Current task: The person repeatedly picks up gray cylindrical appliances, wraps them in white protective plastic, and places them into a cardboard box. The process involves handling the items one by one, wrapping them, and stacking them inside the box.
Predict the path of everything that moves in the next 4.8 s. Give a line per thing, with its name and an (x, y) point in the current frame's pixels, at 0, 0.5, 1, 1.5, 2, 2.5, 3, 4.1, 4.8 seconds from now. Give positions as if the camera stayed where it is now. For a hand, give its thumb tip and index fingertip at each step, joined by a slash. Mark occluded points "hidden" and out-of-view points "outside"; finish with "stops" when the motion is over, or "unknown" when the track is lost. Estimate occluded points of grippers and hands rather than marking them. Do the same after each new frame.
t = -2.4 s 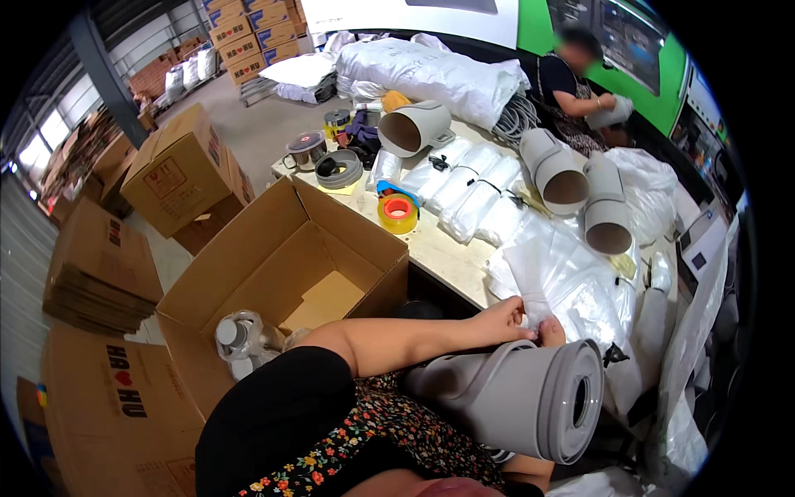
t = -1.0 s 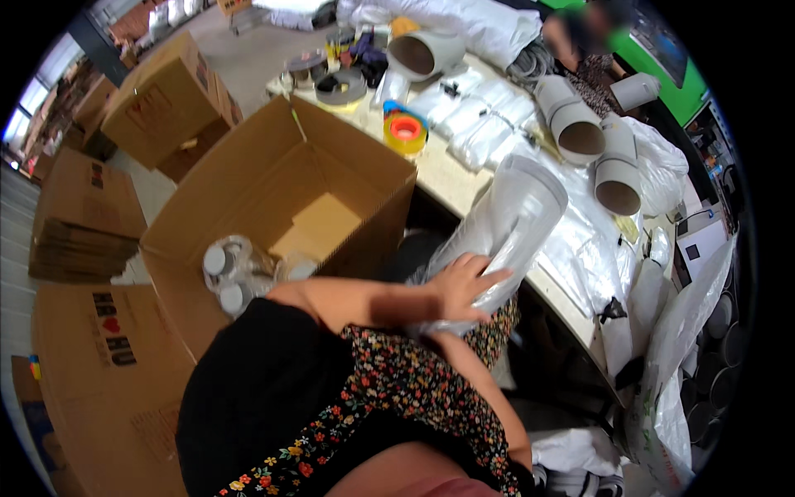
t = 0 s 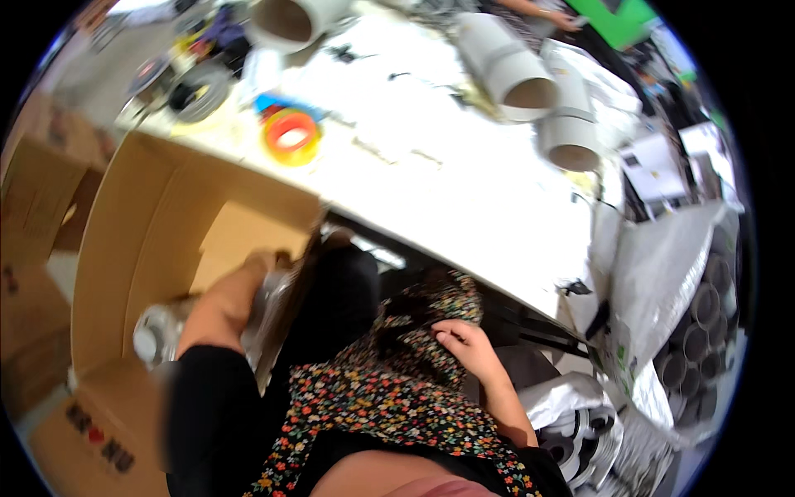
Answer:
gray jug with lid: (268, 311) (249, 291) stops
clear plastic bag: (267, 311) (246, 286) stops
gray jug with handles: (503, 65) (503, 65) (518, 188) (468, 341) (444, 291) (403, 271) (460, 302) (490, 356) (496, 346)
round gray lid: hidden hidden hidden hidden hidden hidden hidden (582, 421) (571, 359)
left hand: (287, 267)/(278, 260) (295, 292)/(293, 284) (285, 259)/(294, 247) (438, 325)/(439, 291) (401, 281)/(393, 274) (350, 266)/(349, 260) (408, 304)/(414, 269) (425, 349)/(463, 316) (434, 337)/(465, 304)
right hand: (440, 337)/(439, 328) (554, 81)/(537, 86) (583, 232)/(570, 217) (623, 352)/(617, 342) (639, 344)/(645, 345) (687, 388)/(691, 380) (494, 399)/(514, 380) (592, 459)/(601, 442) (539, 401)/(576, 369)

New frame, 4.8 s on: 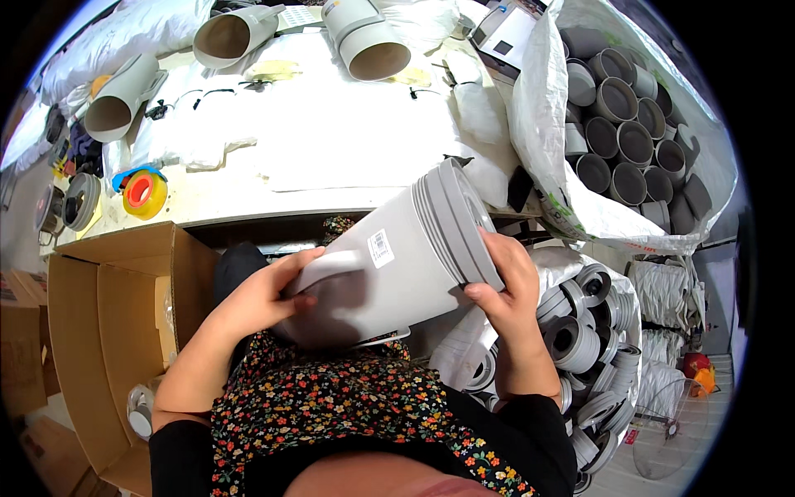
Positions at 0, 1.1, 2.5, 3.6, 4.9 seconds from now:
gray jug with handles: (373, 271) (340, 267) (361, 281) (304, 217) hidden
round gray lid: (462, 226) (414, 194) (449, 256) (309, 117) hidden
clear plastic bag: hidden hidden (319, 166) (300, 215) hidden
left hand: (312, 303)/(321, 253) (373, 372)/(377, 337) (346, 194)/(335, 176) (312, 306)/(286, 258) (222, 257)/(222, 258)
right hand: (460, 295)/(479, 233) (418, 210)/(431, 182) (350, 170)/(347, 178) (333, 346)/(323, 343) (335, 256)/(327, 252)

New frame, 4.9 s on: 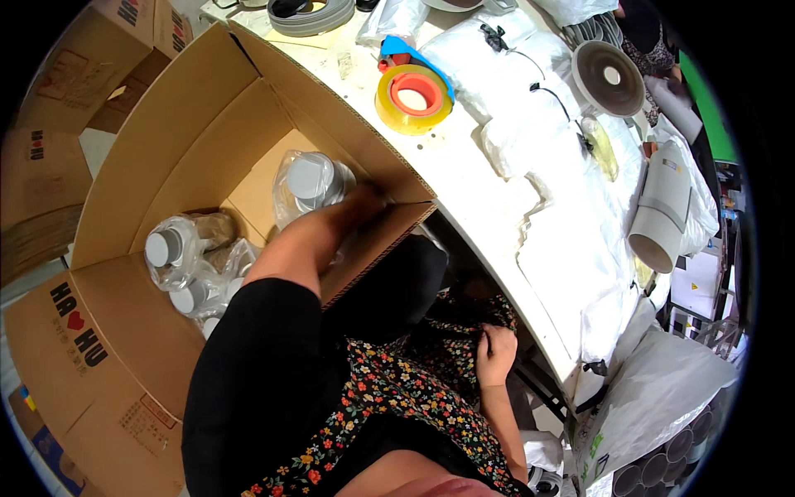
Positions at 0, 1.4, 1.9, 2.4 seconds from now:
left hand: (389, 200)/(385, 197) (373, 35)/(374, 26) (408, 196)/(421, 185) (462, 291)/(476, 284)
right hand: (485, 335)/(486, 327) (486, 332)/(486, 324) (501, 338)/(505, 332) (591, 379)/(594, 388)

